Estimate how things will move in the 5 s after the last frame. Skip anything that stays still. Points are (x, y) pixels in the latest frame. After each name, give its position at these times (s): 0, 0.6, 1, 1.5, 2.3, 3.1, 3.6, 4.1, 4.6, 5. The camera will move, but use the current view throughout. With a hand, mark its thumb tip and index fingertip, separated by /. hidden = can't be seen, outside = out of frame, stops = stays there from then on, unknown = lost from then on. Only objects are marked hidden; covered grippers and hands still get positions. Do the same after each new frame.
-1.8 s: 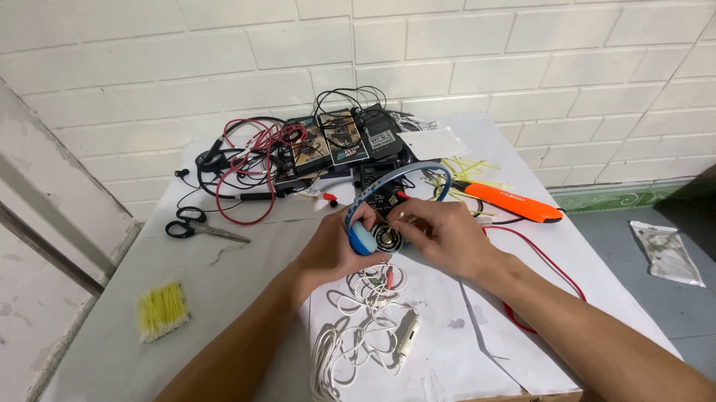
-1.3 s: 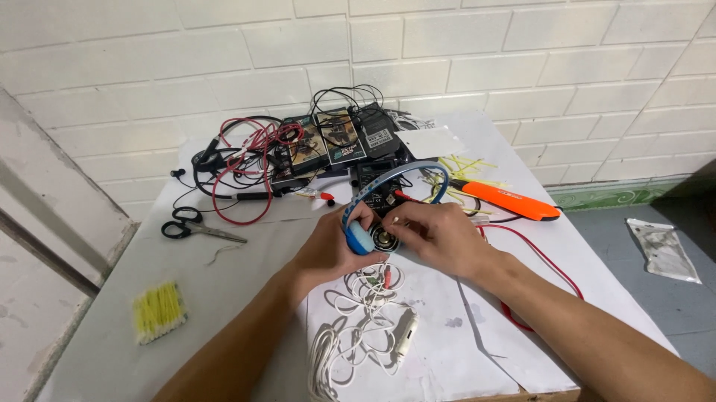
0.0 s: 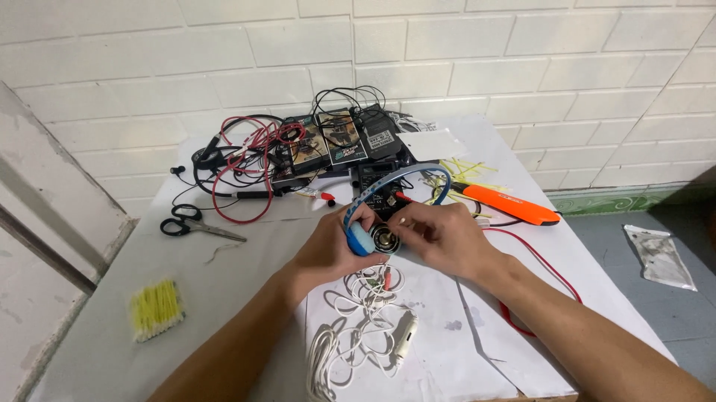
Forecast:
yellow cotton swab: (398, 226) (400, 225) (401, 222) (398, 223) (398, 221) (398, 217) (392, 232) (399, 218) (391, 226) (399, 211)

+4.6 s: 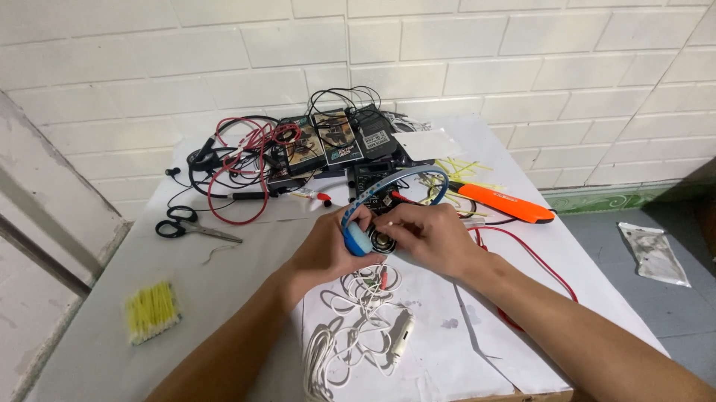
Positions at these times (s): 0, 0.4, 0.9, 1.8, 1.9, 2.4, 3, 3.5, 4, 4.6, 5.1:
yellow cotton swab: (387, 227) (395, 211) (399, 215) (397, 227) (394, 235) (398, 227) (394, 228) (397, 226) (391, 232) (394, 222) (390, 234)
left hand: (377, 259)/(362, 235) (379, 262)/(363, 236) (379, 261)/(363, 236) (381, 263)/(363, 236) (381, 260)/(363, 234) (382, 261)/(364, 236) (375, 257)/(364, 236) (378, 259)/(363, 235) (382, 263)/(364, 240) (377, 261)/(367, 239) (380, 262)/(376, 206)
right hand: (388, 231)/(383, 231) (397, 219)/(389, 216) (402, 221)/(396, 218) (397, 236)/(398, 237) (395, 245)/(398, 243) (396, 236)/(399, 236) (394, 237)/(400, 240) (397, 237)/(401, 237) (392, 240)/(386, 240) (399, 225)/(391, 225) (392, 234)/(382, 236)

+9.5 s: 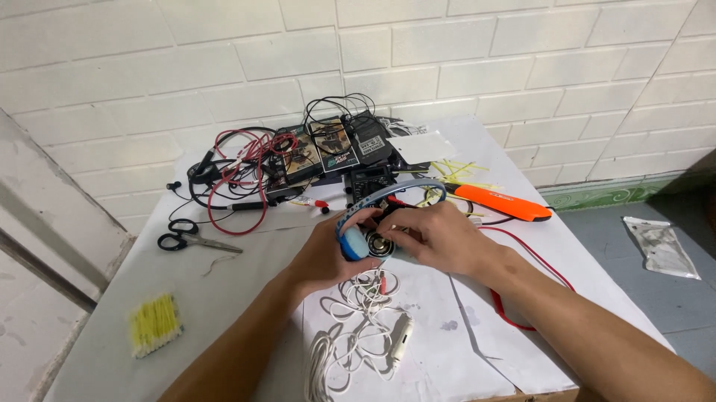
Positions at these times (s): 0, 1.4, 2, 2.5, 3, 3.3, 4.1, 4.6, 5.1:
yellow cotton swab: (389, 229) (388, 231) (386, 229) (392, 225) (390, 225) (392, 233) (395, 244) (396, 238) (390, 226)
right hand: (391, 236)/(385, 237) (388, 241)/(384, 240) (388, 235)/(384, 236) (393, 236)/(388, 235) (392, 233)/(387, 234) (393, 240)/(391, 244) (396, 255)/(404, 256) (396, 248)/(395, 252) (389, 232)/(383, 228)

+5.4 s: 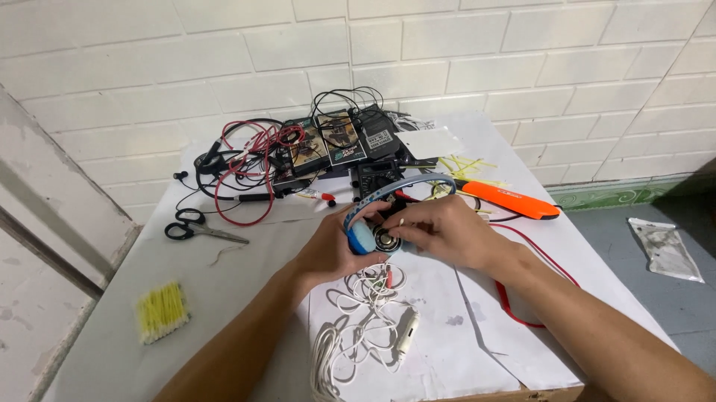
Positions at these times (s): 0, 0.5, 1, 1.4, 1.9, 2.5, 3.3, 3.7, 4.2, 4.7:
yellow cotton swab: (397, 224) (395, 229) (397, 226) (396, 225) (394, 229) (400, 242) (404, 215) (399, 231) (402, 222) (395, 228)
right hand: (399, 235)/(392, 230) (393, 233)/(383, 233) (393, 230)/(382, 230) (395, 234)/(385, 232) (394, 237)/(385, 236) (401, 253)/(403, 258) (400, 224)/(393, 219) (400, 237)/(395, 239) (401, 234)/(399, 235) (393, 240)/(383, 233)

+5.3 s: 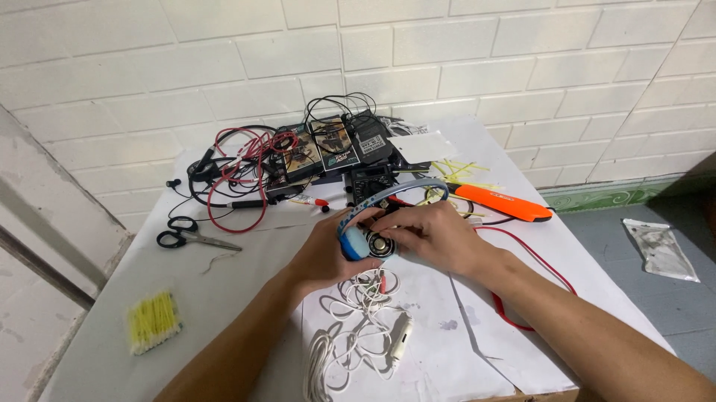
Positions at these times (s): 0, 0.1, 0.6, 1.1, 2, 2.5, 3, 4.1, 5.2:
right hand: (388, 235)/(376, 231) (387, 239)/(375, 235) (389, 233)/(376, 230) (385, 231)/(369, 211) (385, 232)/(375, 232) (385, 235)/(375, 231) (385, 235)/(377, 233) (396, 226)/(389, 219) (393, 242)/(389, 244)

